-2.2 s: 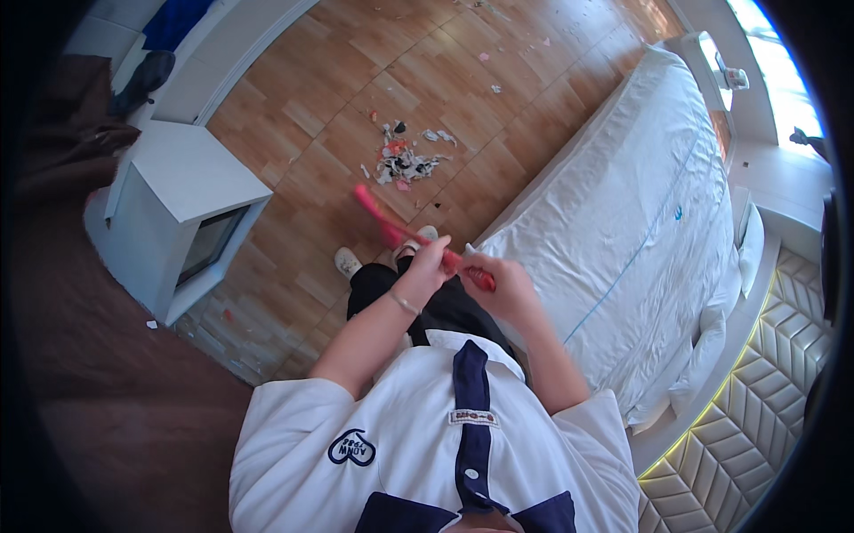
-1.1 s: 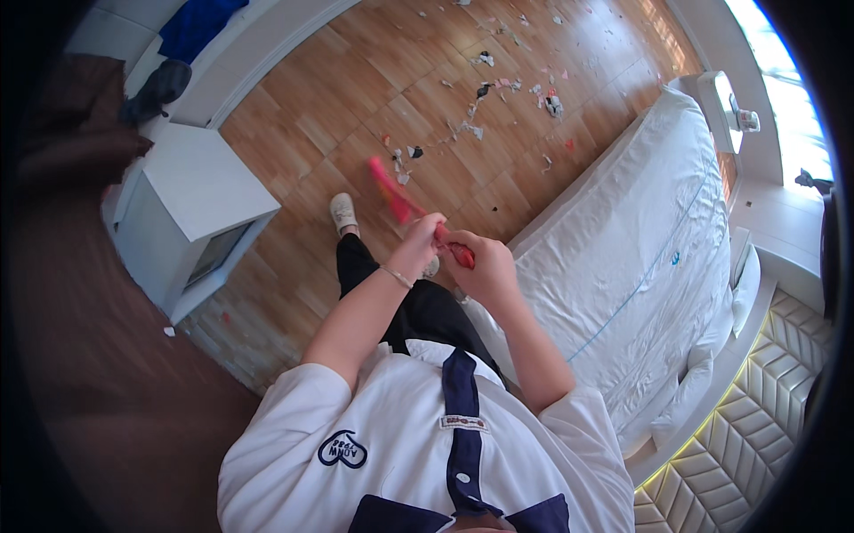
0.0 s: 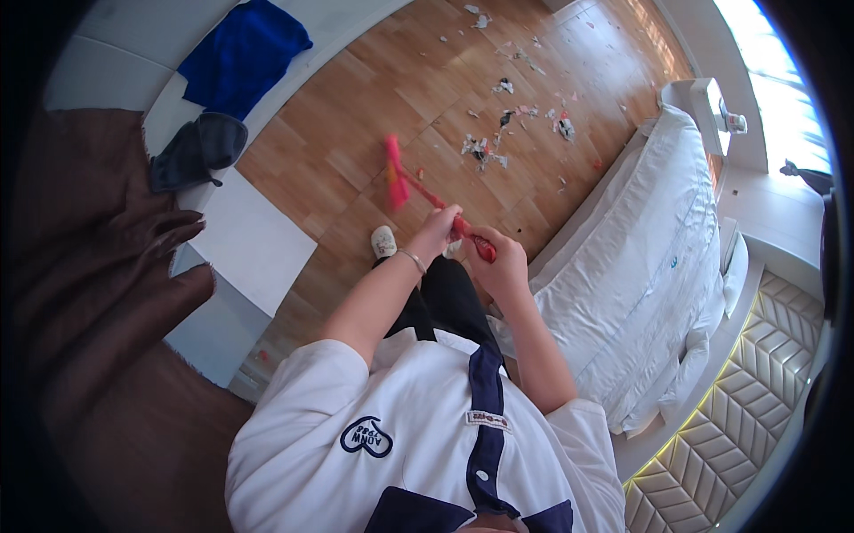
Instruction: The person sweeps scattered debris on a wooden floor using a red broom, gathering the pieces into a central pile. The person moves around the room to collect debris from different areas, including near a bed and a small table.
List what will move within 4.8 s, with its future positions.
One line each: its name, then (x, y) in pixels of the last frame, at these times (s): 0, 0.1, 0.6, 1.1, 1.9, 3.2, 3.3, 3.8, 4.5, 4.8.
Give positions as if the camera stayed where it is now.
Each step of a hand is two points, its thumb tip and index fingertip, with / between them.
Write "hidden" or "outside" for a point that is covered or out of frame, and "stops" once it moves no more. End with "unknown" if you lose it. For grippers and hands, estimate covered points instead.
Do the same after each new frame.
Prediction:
red broom: (430, 197) (442, 190) (412, 205) (553, 139) (577, 78) (578, 165) (575, 170) (575, 122) (600, 184) (593, 227)
scraps of paper debris: (504, 133) (504, 133) (504, 133) (515, 123) (530, 113) (530, 113) (530, 113) (542, 111) (525, 85) (525, 85)
left hand: (457, 206)/(457, 213) (458, 204)/(455, 211) (439, 213)/(437, 217) (543, 163)/(540, 168) (562, 103)/(561, 105) (572, 148)/(584, 154) (569, 149)/(583, 158) (600, 83)/(601, 89) (620, 150)/(623, 157) (618, 200)/(621, 208)
right hand: (468, 244)/(470, 234) (460, 252)/(463, 239) (467, 225)/(466, 219) (571, 180)/(573, 175) (592, 105)/(596, 100) (540, 163)/(537, 160) (535, 165)/(533, 162) (540, 100)/(535, 105) (568, 171)/(566, 171) (560, 213)/(560, 214)

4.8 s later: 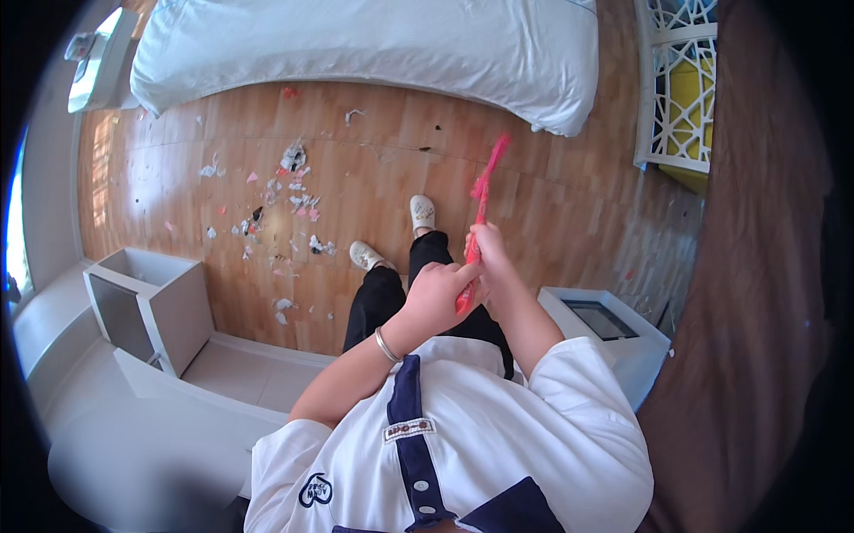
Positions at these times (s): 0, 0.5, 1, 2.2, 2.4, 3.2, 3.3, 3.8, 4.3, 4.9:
red broom: (480, 215) (481, 194) (389, 181) (235, 127) (223, 120) (176, 116) (169, 131) (112, 166) (117, 174) (100, 211)
left hand: (481, 294)/(480, 274) (477, 240)/(472, 223) (441, 244)/(436, 235) (210, 163)/(205, 157) (193, 148)/(191, 145) (152, 140)/(147, 136) (145, 147)/(141, 144) (104, 157)/(101, 163) (102, 168)/(102, 173) (106, 188)/(116, 193)
right hand: (472, 227)/(474, 228) (461, 205)/(466, 204) (395, 195)/(397, 193) (267, 146)/(268, 139) (252, 138)/(253, 133) (210, 130)/(208, 127) (204, 139)/(202, 136) (135, 153)/(135, 152) (138, 162)/(140, 165) (97, 184)/(95, 192)

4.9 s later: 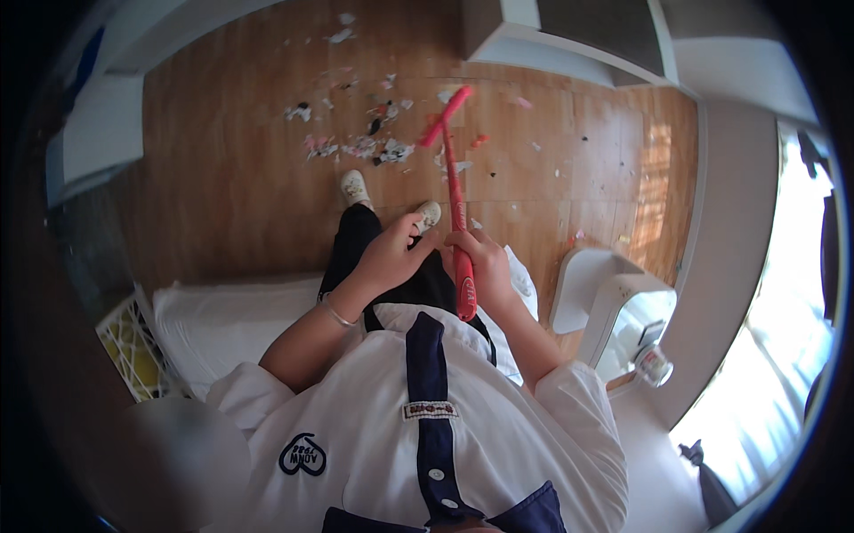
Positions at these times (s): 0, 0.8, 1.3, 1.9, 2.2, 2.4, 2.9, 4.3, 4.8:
red broom: (456, 207) (362, 174) (332, 169) (306, 129) (363, 119) (349, 106) (371, 64) (397, 6) outside
scraps of paper debris: (367, 140) (368, 132) (453, 122) (453, 122) (468, 125) (477, 123) stops
left hand: (433, 242)/(430, 223) (404, 187)/(400, 195) (367, 182)/(365, 190) (341, 140)/(341, 145) (398, 146)/(397, 153) (380, 134)/(379, 141) (402, 92)/(397, 96) (419, 46)/(416, 48) (436, 32)/(430, 33)
right hand: (445, 256)/(452, 245) (392, 223)/(391, 207) (356, 234)/(352, 215) (326, 153)/(327, 141) (359, 179)/(360, 166) (353, 172)/(352, 156) (392, 89)/(399, 84) (421, 20)/(424, 17) (428, 19)/(440, 19)

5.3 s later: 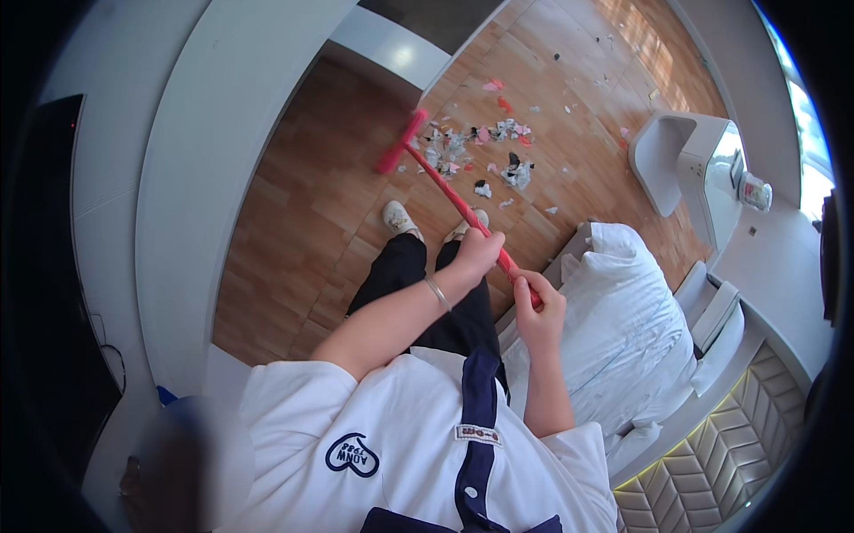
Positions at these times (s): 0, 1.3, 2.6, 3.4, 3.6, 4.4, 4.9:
red broom: (458, 201) (582, 172) (647, 82) (620, 145) (608, 202) (510, 256) (642, 171)
scraps of paper debris: (474, 147) (474, 147) (559, 120) (546, 135) (546, 135) (546, 135) (575, 113)
left hand: (496, 235)/(493, 245) (583, 191)/(582, 197) (630, 112)/(628, 113) (594, 171)/(589, 169) (572, 223)/(562, 219) (533, 238)/(538, 237) (631, 187)/(638, 189)
right hand: (515, 281)/(513, 274) (633, 223)/(629, 213) (673, 118)/(669, 115) (613, 200)/(596, 188) (573, 203)/(556, 200) (498, 219)/(488, 221) (613, 147)/(607, 144)

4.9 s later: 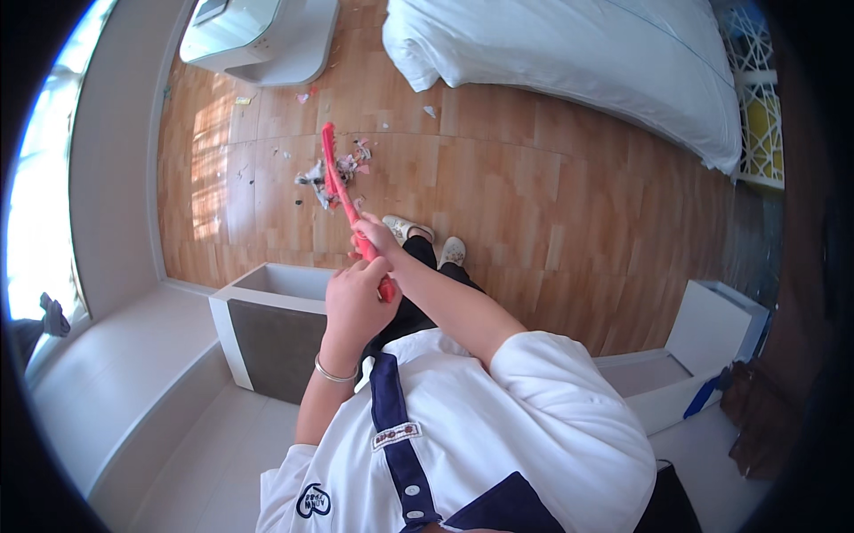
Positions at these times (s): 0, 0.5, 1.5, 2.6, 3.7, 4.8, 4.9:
red broom: (350, 209) (423, 148) (296, 51) (260, 61) (192, 95) (305, 172) (298, 172)
scraps of paper debris: (334, 173) (312, 187) stops
left hand: (392, 279)/(387, 273) (406, 207)/(402, 190) (293, 57)/(286, 57) (269, 43)/(260, 39) (195, 71)/(191, 73) (293, 153)/(294, 150) (284, 152)/(286, 149)
right hand: (354, 224)/(354, 218) (421, 169)/(431, 161) (314, 73)/(319, 70) (289, 72)/(290, 72) (217, 97)/(219, 93) (252, 153)/(257, 152) (242, 152)/(248, 151)

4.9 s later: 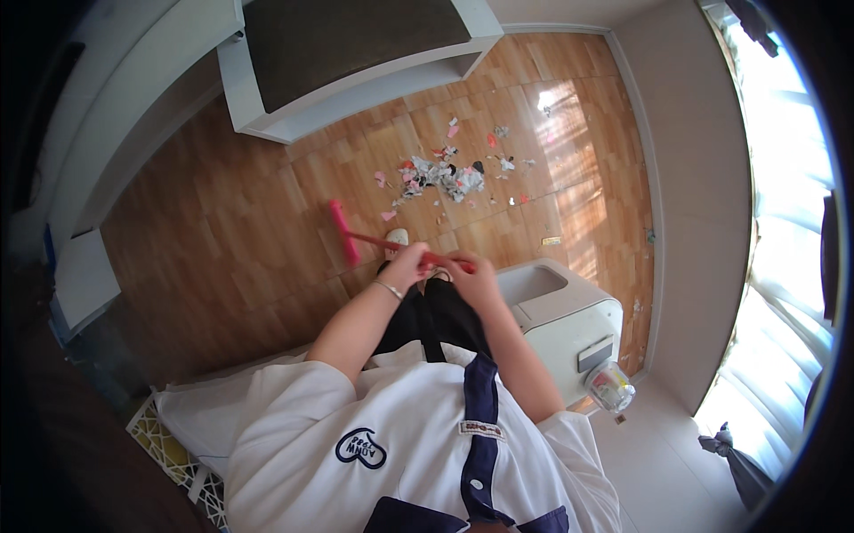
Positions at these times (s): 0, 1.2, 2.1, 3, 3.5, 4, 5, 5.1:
red broom: (390, 245) (511, 201) (568, 253) (483, 124) (578, 137) (554, 298) (488, 445) (493, 444)
scraps of paper debris: (443, 175) (443, 175) (443, 175) (443, 175) (544, 148) stops
left hand: (430, 246)/(428, 252) (523, 223)/(519, 226) (572, 265)/(569, 272) (493, 156)/(490, 156) (567, 167)/(563, 168) (527, 305)/(520, 306) (458, 430)/(459, 429) (463, 430)/(466, 429)
right hand: (447, 264)/(445, 261) (543, 259)/(546, 252) (611, 288)/(610, 281) (541, 149)/(538, 146) (591, 166)/(593, 164) (553, 353)/(553, 349) (481, 466)/(475, 464) (490, 465)/(485, 462)

